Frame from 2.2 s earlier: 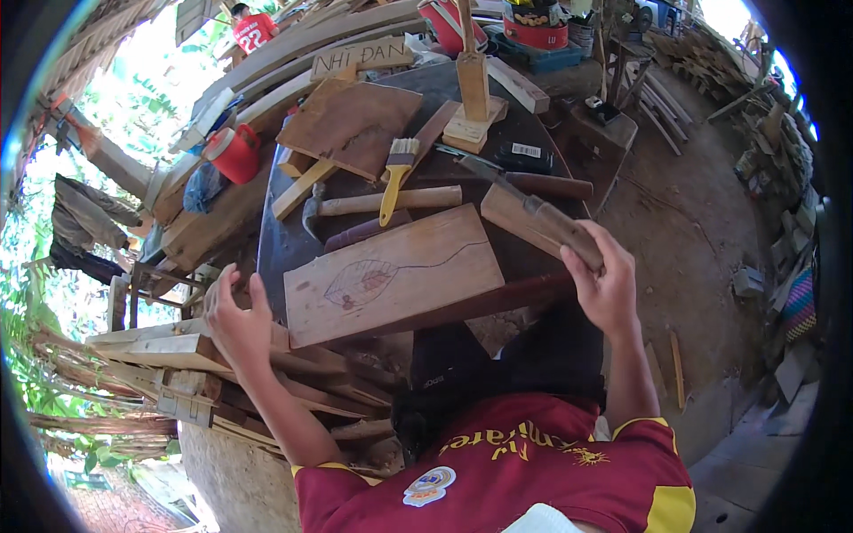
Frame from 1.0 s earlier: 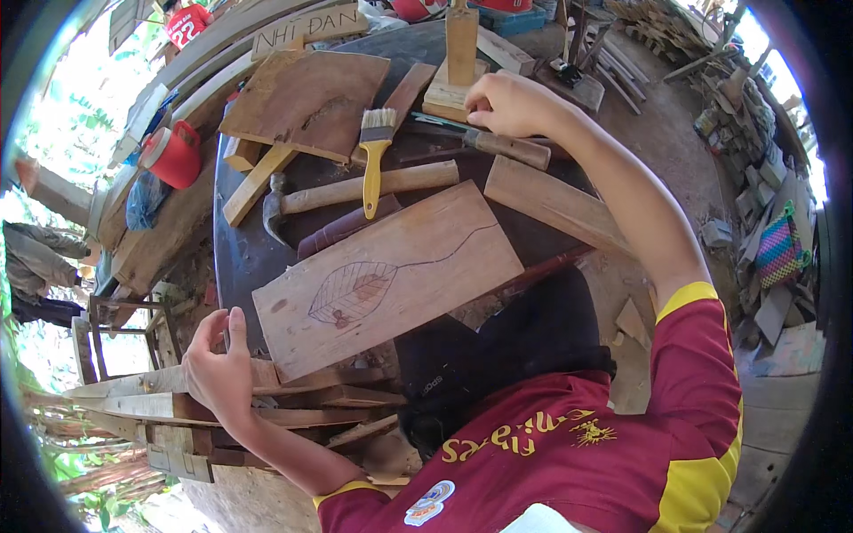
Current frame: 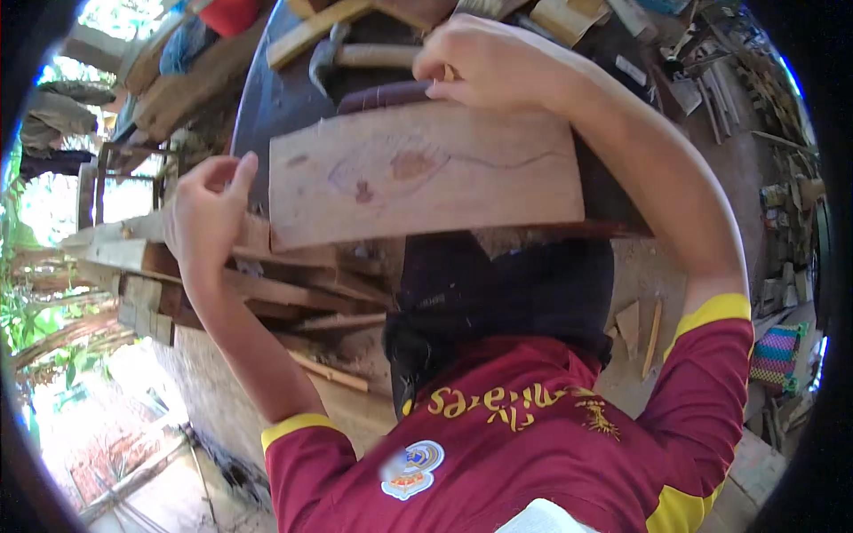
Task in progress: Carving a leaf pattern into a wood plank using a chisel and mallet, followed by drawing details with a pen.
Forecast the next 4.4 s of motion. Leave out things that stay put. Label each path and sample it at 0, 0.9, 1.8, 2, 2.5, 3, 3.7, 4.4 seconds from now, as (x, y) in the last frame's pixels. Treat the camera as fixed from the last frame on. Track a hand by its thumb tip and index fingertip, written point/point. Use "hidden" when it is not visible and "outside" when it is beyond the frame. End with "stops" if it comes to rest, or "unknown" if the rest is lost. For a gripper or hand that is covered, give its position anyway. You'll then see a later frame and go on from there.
purple sandpaper roll: (397, 95) (460, 198) (464, 201) (471, 171) (439, 200) (458, 195) (486, 151) (540, 146)
left hand: (249, 158)/(234, 168) (243, 158)/(230, 167) (395, 229)/(363, 190) (402, 235)/(368, 189) (360, 240)/(367, 187) (371, 248)/(362, 190) (372, 247)/(368, 190) unknown
right hand: (435, 83)/(425, 68) (497, 210)/(487, 186) (500, 219)/(490, 183) (500, 198)/(494, 165) (487, 219)/(463, 185) (488, 221)/(471, 183) (521, 172)/(510, 146) (554, 175)/(559, 156)

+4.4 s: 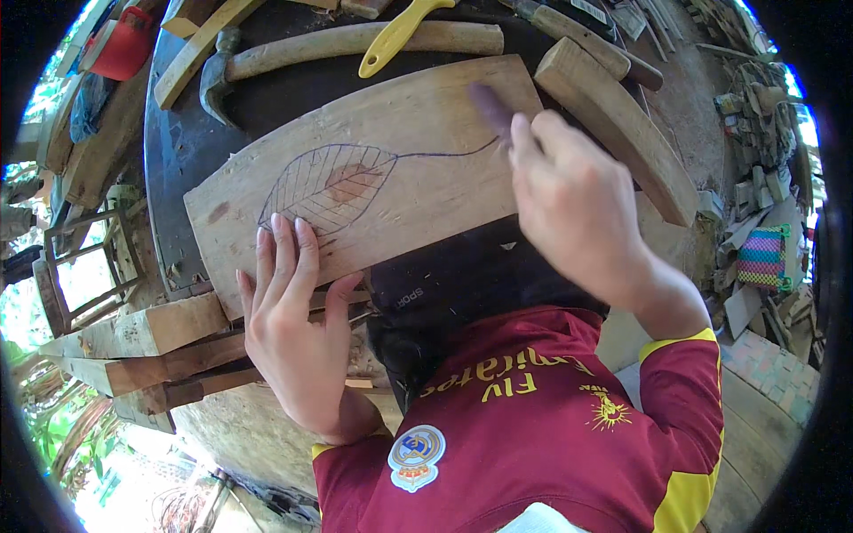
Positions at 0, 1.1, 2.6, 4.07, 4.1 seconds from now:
purple sandpaper roll: (501, 117) (340, 203) (270, 254) (255, 159) (255, 157)
right hand: (523, 148)/(524, 124) (400, 203)/(399, 187) (315, 238)/(289, 218) (287, 174)/(271, 148) (291, 189)/(275, 164)

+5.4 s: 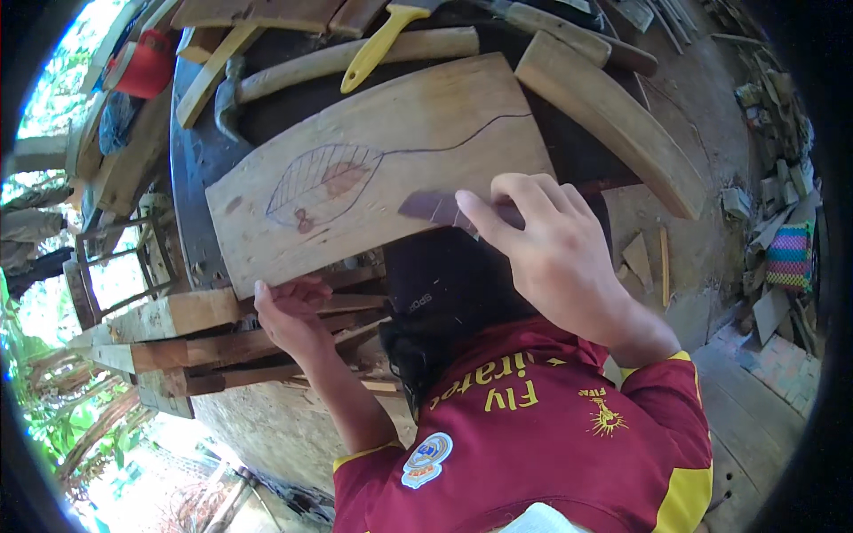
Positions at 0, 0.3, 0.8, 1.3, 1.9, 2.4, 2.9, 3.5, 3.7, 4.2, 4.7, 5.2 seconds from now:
purple sandpaper roll: (453, 209) (451, 215) (474, 202) (354, 231) (379, 212) (437, 152) (418, 162) (406, 126) (391, 230) (387, 208) (434, 118) (429, 128)
left hand: (251, 287)/(287, 267) (248, 287)/(282, 267) (252, 288)/(288, 270) (254, 284)/(285, 264) (259, 283)/(292, 267) (266, 268)/(291, 264) (266, 269)/(282, 258) (264, 267)/(278, 253) (262, 267)/(275, 251) (259, 267)/(280, 255) (260, 266)/(282, 255) (261, 260)/(289, 259)
right hand: (512, 220)/(479, 188) (502, 228)/(477, 197) (523, 208)/(488, 192) (402, 232)/(375, 208) (420, 209)/(399, 196) (477, 177)/(452, 156) (459, 182)/(433, 163) (437, 169)/(419, 148) (428, 222)/(426, 207) (440, 189)/(411, 171) (470, 148)/(443, 121) (468, 159)/(441, 137)

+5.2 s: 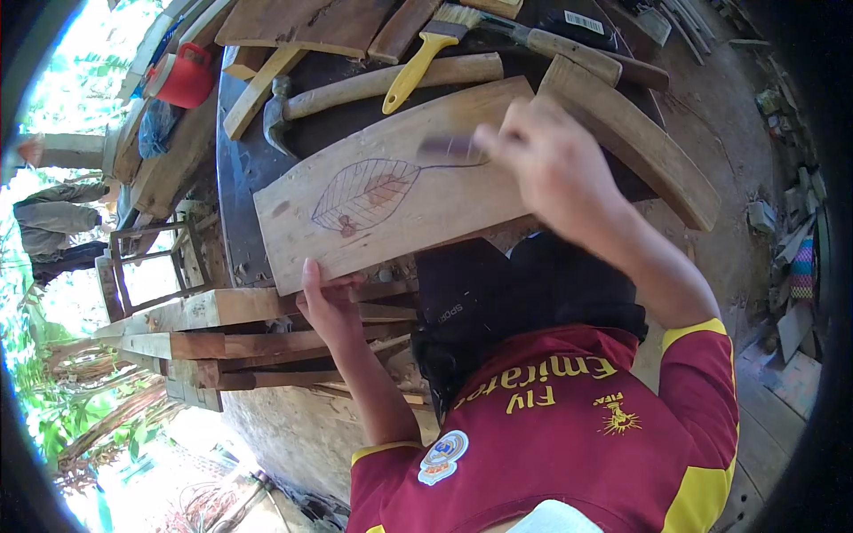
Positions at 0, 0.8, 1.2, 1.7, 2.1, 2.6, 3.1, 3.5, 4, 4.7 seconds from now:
purple sandpaper roll: (467, 145) (401, 147) (348, 253) (295, 258) (311, 172) (432, 60) stops
turquoise pen: (500, 20) hidden hidden hidden hidden hidden (498, 13) outside (688, 199) (572, 268)
left hand: (304, 261)/(330, 262) (319, 262)/(344, 264) (345, 273)/(356, 266) (352, 267)/(347, 256) (337, 278)/(340, 263) (320, 271)/(340, 261) (314, 271)/(333, 254) (312, 275)/(344, 264) (370, 246)/(395, 266) (385, 246)/(406, 254)
right hand: (501, 175)/(477, 154) (437, 182)/(426, 167) (381, 229)/(366, 217) (328, 239)/(301, 234) (346, 188)/(339, 167) (510, 2)/outside (524, 13)/(522, 4) (649, 24)/(653, 14) (657, 181)/(680, 164) (539, 282)/(559, 247)

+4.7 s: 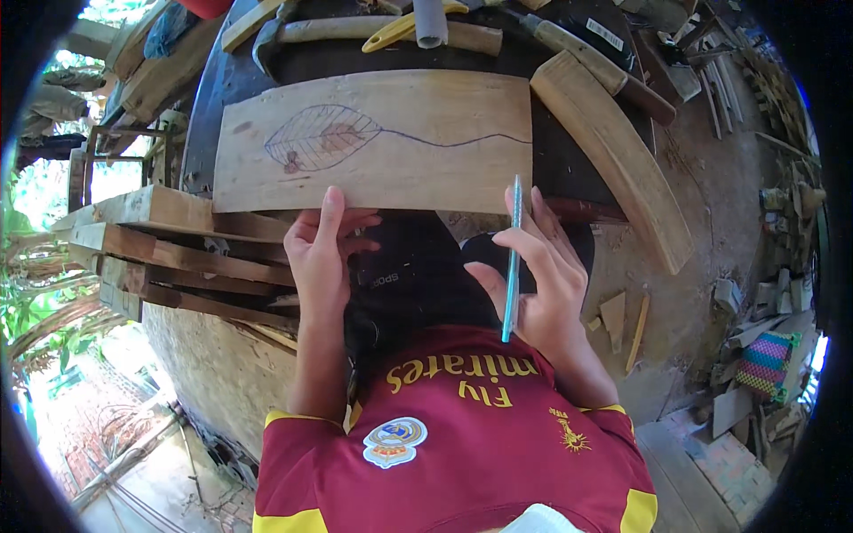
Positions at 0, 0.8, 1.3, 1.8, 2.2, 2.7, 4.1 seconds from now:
wooden plank with leaf drawing: (376, 144) (377, 212) (367, 208) stops
turquoise pen: (513, 260) (509, 204) (480, 193) (487, 194) (503, 188) (512, 158) (476, 184)
left hand: (328, 188)/(349, 203) (308, 219)/(310, 225) (290, 118)/(241, 108) stops
right hand: (474, 266)/(504, 234) (454, 199)/(446, 181) (422, 204)/(424, 200) (467, 139)/(459, 96) (476, 210)/(456, 185) (489, 158)/(479, 140) (425, 198)/(428, 194)

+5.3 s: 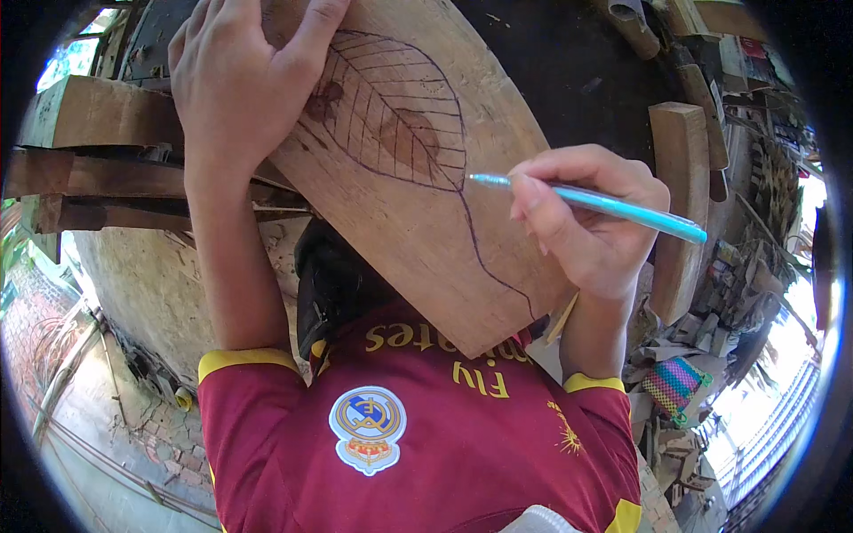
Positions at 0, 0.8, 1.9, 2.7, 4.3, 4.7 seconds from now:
right hand: (520, 175)/(521, 171) (516, 178)/(517, 175) (515, 165)/(512, 153) stops

